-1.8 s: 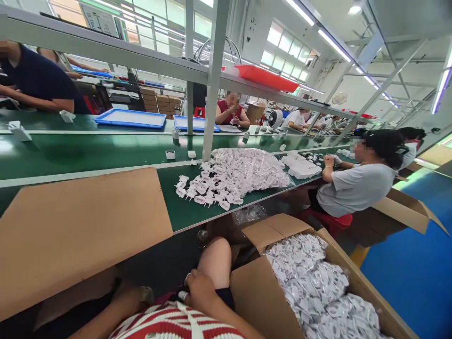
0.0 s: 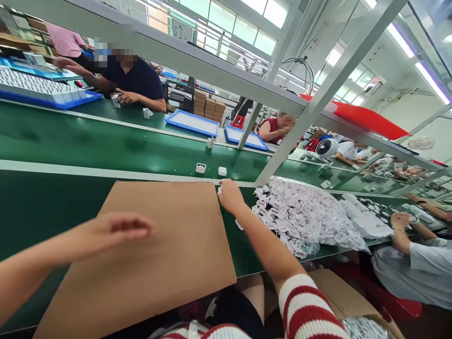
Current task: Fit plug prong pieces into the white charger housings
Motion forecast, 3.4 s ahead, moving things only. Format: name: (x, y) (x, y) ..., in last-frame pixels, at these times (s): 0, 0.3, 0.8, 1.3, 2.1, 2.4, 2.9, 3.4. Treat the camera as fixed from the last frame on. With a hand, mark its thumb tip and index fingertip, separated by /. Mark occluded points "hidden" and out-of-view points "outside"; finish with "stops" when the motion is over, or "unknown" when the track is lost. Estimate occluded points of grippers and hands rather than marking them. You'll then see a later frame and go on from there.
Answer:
white charger housing: (201, 169) (201, 169) (196, 184) (191, 215) (186, 219) (180, 220) stops
white plug prong piece: (220, 190) (198, 224) (213, 207) (208, 213) (198, 208) (193, 213) stops
left hand: (143, 235)/(152, 232) (197, 175)/(188, 164) (198, 187)/(193, 181) (197, 222)/(194, 215) (196, 223)/(194, 214) (194, 223)/(192, 221) (194, 223)/(191, 223) (194, 223)/(188, 225)
right hand: (217, 191)/(219, 185) (194, 225)/(195, 216) (214, 207)/(212, 201) (205, 214)/(212, 203) (199, 213)/(194, 204) (202, 217)/(186, 212) (201, 216)/(190, 216) (196, 216)/(189, 214)

